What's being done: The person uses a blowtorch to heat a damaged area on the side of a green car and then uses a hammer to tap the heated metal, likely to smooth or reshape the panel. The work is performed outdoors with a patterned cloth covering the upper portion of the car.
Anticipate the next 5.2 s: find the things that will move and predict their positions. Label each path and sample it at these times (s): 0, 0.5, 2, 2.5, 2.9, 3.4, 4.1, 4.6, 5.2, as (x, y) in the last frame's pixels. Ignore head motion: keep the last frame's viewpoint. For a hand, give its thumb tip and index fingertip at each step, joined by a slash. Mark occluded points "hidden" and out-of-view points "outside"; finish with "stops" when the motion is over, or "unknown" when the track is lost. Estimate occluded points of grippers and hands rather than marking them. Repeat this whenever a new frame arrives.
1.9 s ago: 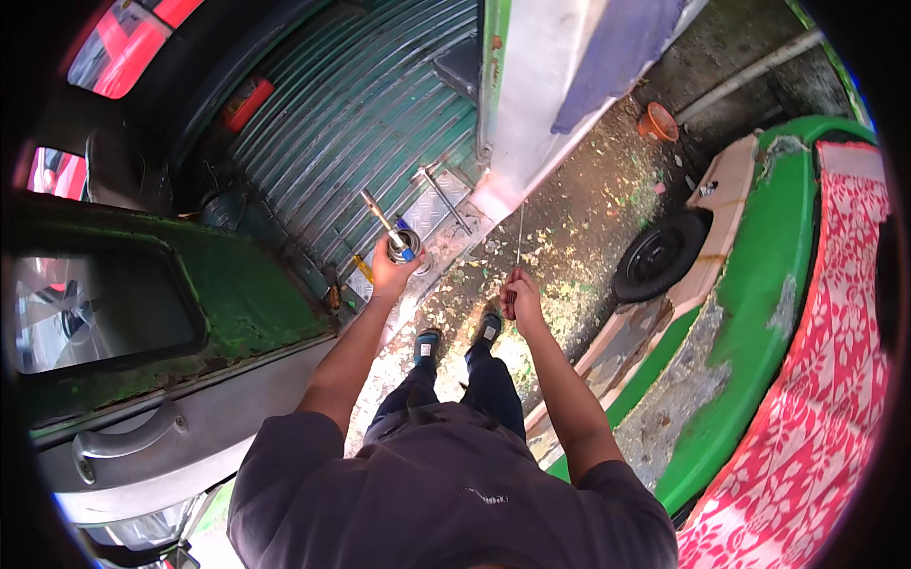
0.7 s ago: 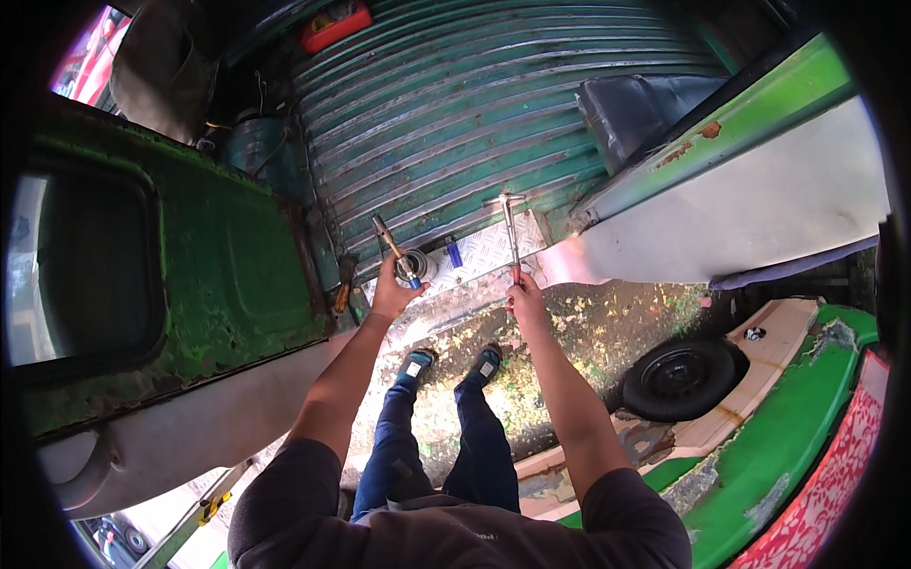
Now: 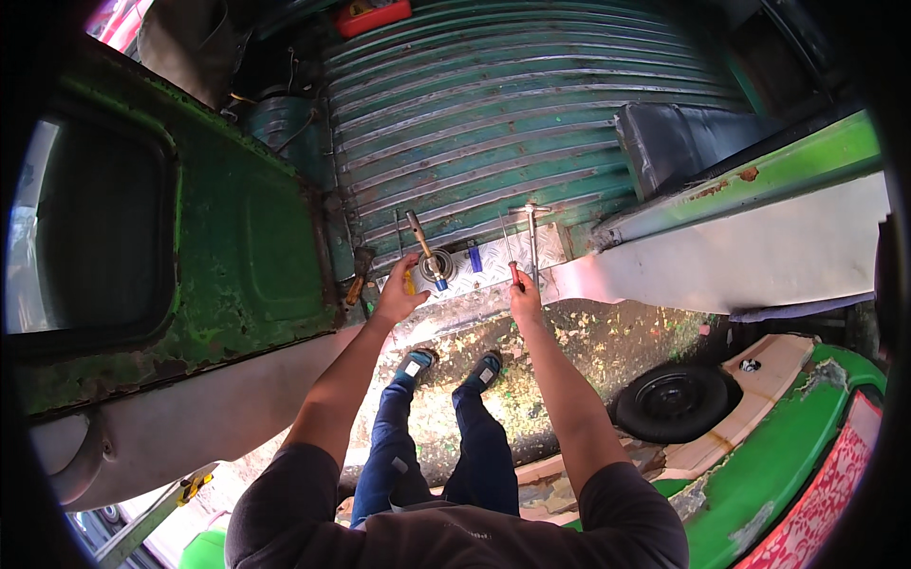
red-handled screwdriver: (512, 263) (506, 247) (487, 256) (487, 256) (487, 256) (487, 256) (487, 256) hidden hidden
yellow-handled screwdriver: (408, 280) (408, 280) (410, 299) (412, 298) (396, 328) (477, 445) outside outside outside
metal hammer: (532, 239) (532, 239) (533, 237) (534, 238) (542, 254) (606, 410) outside outside outside
left hand: (429, 292)/(415, 256) (411, 279)/(394, 268) (412, 303)/(409, 292) (413, 301)/(410, 290) (396, 322)/(406, 313) (465, 418)/(489, 398) outside outside outside
right hand: (511, 287)/(514, 273) (511, 274)/(517, 255) (514, 281)/(532, 261) (528, 278)/(543, 263) (535, 292)/(538, 290) (573, 461)/(578, 452) outside outside outside

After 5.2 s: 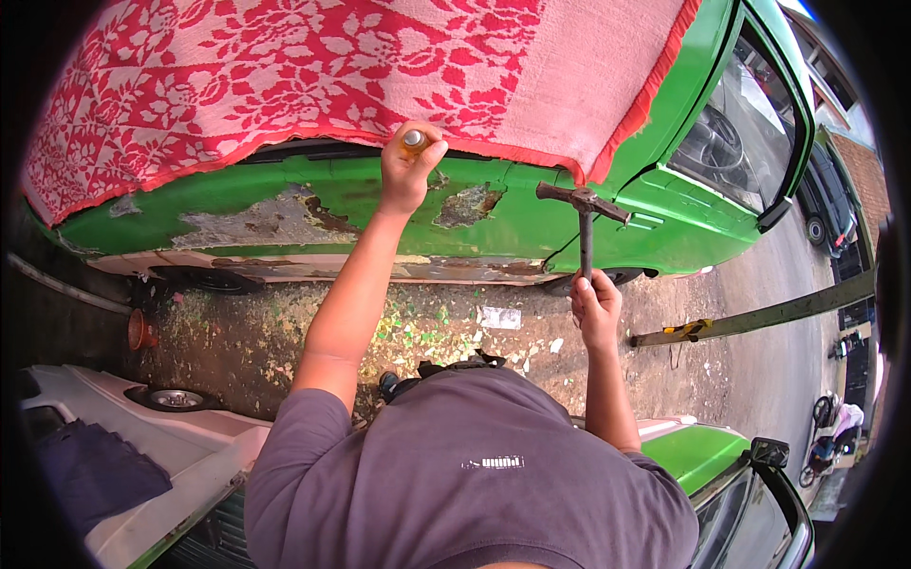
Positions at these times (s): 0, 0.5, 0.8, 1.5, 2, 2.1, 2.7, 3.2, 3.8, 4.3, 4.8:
yellow-handled screwdriver: (411, 142) (467, 208) (506, 216) (519, 216) (514, 212) (519, 221) (501, 221) (505, 213) stops
metal hammer: (587, 242) (560, 246) (571, 263) (623, 270) (620, 253) (641, 263) (595, 270) (614, 260) (566, 248) (564, 251) (590, 253)
left hand: (443, 146)/(436, 143) (493, 197)/(476, 201) (525, 208)/(509, 210) (530, 205)/(514, 209) (527, 204)/(511, 208) (530, 209)/(514, 212) (516, 208)/(500, 213) (518, 200)/(503, 206) (516, 200)/(503, 206) (515, 203)/(503, 205) (510, 209)/(503, 207)
right hand: (580, 280)/(574, 275) (567, 279)/(560, 283) (581, 294)/(582, 284) (596, 299)/(590, 295) (607, 288)/(598, 287) (621, 292)/(609, 290) (585, 294)/(587, 273) (592, 289)/(590, 270) (581, 282)/(580, 263) stops

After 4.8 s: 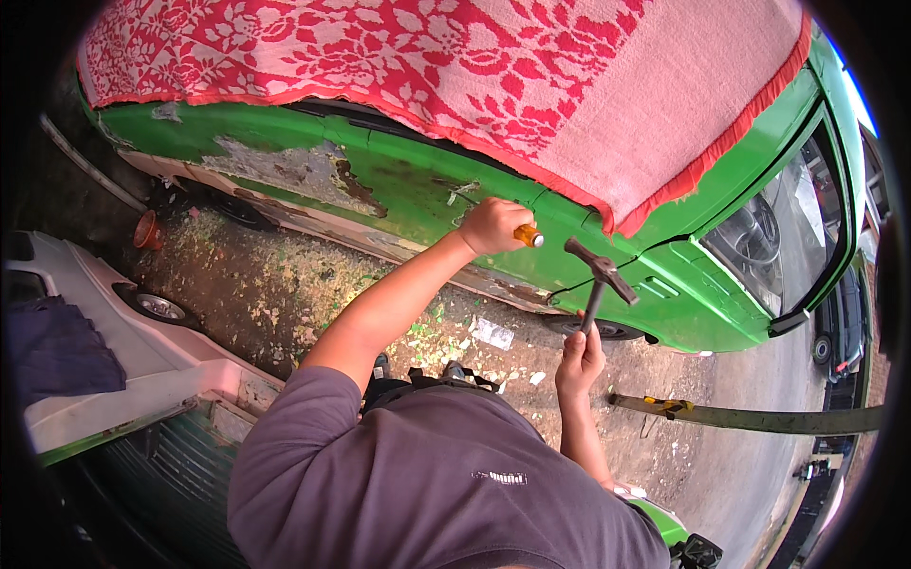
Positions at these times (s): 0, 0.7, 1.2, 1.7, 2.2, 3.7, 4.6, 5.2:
yellow-handled screwdriver: (525, 232) (521, 228) (514, 221) (515, 214) (519, 223) (495, 238) (509, 243) (516, 241)
metal hammer: (594, 300) (579, 283) (578, 283) (604, 277) (574, 266) (577, 273) (604, 282) (586, 306)
left hand: (530, 232)/(523, 227) (530, 221)/(515, 219) (527, 218)/(509, 218) (525, 216)/(511, 211) (526, 224)/(511, 216) (502, 229)/(493, 226) (527, 233)/(511, 234) (529, 230)/(517, 229)
right hand: (574, 325)/(577, 307) (570, 318)/(574, 300) (574, 317)/(577, 296) (577, 310)/(582, 290) (572, 302)/(574, 285) (567, 305)/(568, 289) (591, 323)/(594, 300) (579, 339)/(590, 313)

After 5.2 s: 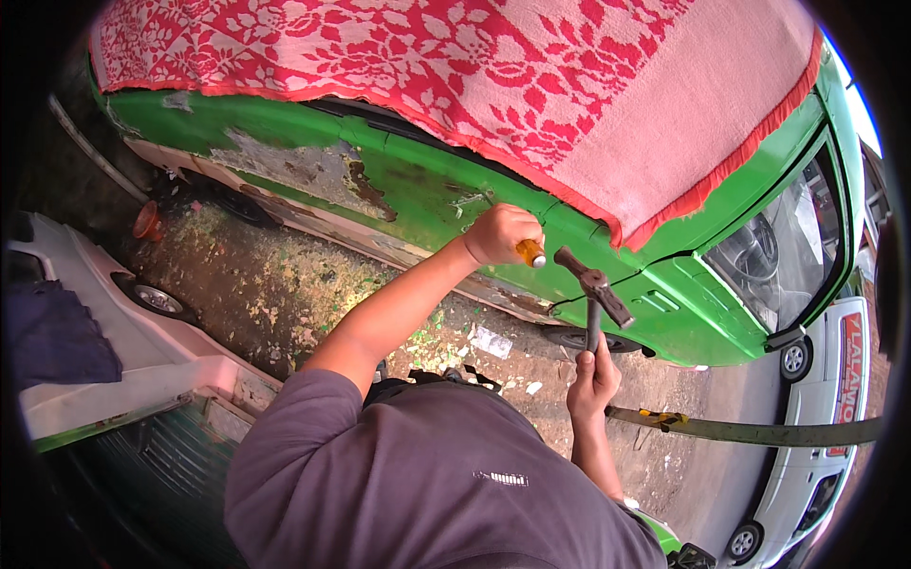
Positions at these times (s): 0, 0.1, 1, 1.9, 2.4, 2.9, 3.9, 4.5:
yellow-handled screwdriver: (528, 250) (532, 244) (546, 240) (550, 279) (563, 253) (544, 280) (552, 270) (553, 286)
metal hammer: (594, 316) (616, 330) (594, 289) (633, 320) (593, 319) (611, 324) (574, 350) (581, 343)
left hand: (541, 241)/(529, 239) (541, 241)/(532, 237) (546, 242)/(541, 235) (546, 287)/(541, 273) (559, 264)/(552, 253) (539, 284)/(535, 272) (544, 273)/(541, 262) (542, 288)/(542, 277)
right hand: (586, 348)/(597, 323) (590, 350)/(600, 326) (592, 331)/(598, 310) (612, 357)/(615, 337) (576, 353)/(574, 337) (590, 355)/(585, 339) (544, 368)/(538, 354) (560, 366)/(554, 351)

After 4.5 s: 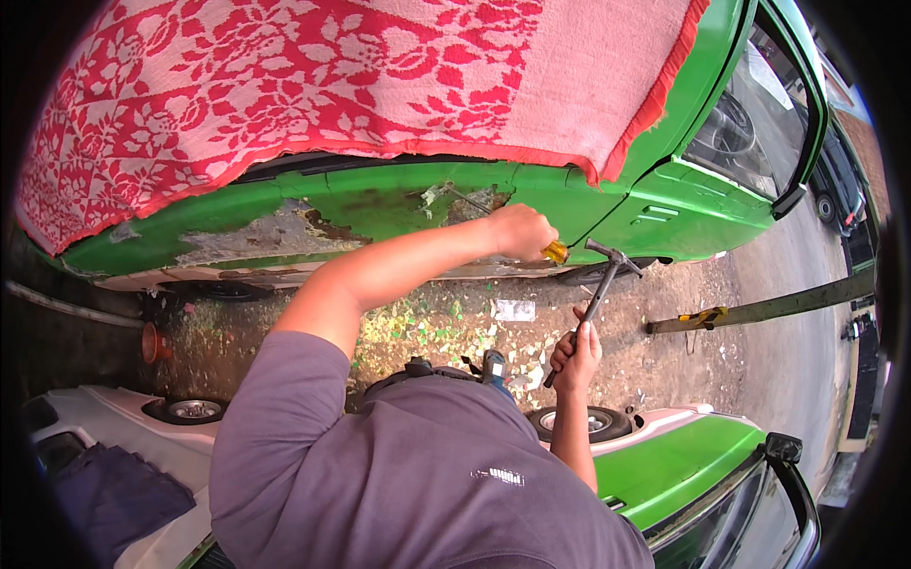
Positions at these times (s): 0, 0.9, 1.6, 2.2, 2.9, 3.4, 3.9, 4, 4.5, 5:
yellow-handled screwdriver: (551, 249) (550, 249) (553, 246) (552, 239) (538, 242) (546, 249) (549, 250) (551, 246) (542, 226) (549, 243)
metal hammer: (599, 293) (608, 290) (613, 288) (592, 294) (622, 292) (610, 282) (610, 285) (613, 289) (586, 286) (616, 285)
left hand: (541, 256)/(537, 245) (540, 254)/(536, 243) (543, 249)/(538, 240) (542, 244)/(535, 234) (532, 249)/(526, 238) (543, 251)/(533, 239) (545, 251)/(535, 240) (545, 247)/(537, 236) (536, 232)/(526, 223) (543, 243)/(536, 233)
right hand: (587, 324)/(577, 311) (600, 322)/(588, 311) (605, 321)/(592, 309) (588, 327)/(577, 314) (600, 325)/(591, 310) (602, 318)/(591, 304) (602, 321)/(591, 308) (605, 325)/(595, 311) (582, 325)/(575, 309) (604, 321)/(596, 305)

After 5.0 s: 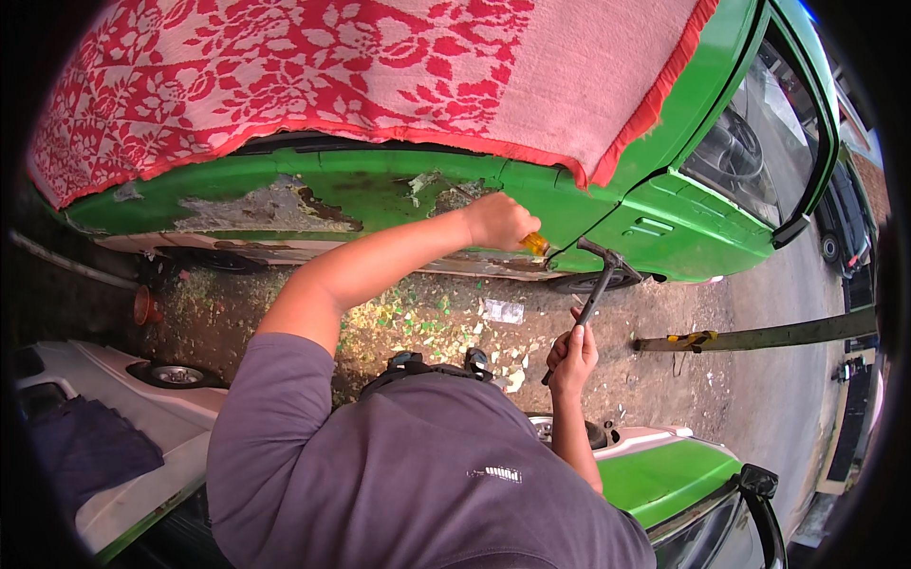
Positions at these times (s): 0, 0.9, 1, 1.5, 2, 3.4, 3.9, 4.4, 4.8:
yellow-handled screwdriver: (532, 242) (526, 245) (525, 249) (518, 224) (509, 241) (512, 235) (511, 230) (514, 224) (508, 228)
metal hammer: (596, 292) (586, 294) (566, 288) (567, 281) (582, 283) (561, 274) (559, 277) (566, 274) (564, 271)
left hand: (526, 240)/(520, 230) (522, 243)/(513, 233) (519, 244)/(512, 234) (512, 230)/(504, 219) (505, 241)/(498, 230) (504, 237)/(498, 224) stops
right hand: (580, 327)/(574, 310) (560, 328)/(555, 310) (557, 326)/(551, 309) (558, 321)/(552, 303) (571, 320)/(564, 304) (557, 316)/(554, 299) (548, 313)/(548, 295) stops

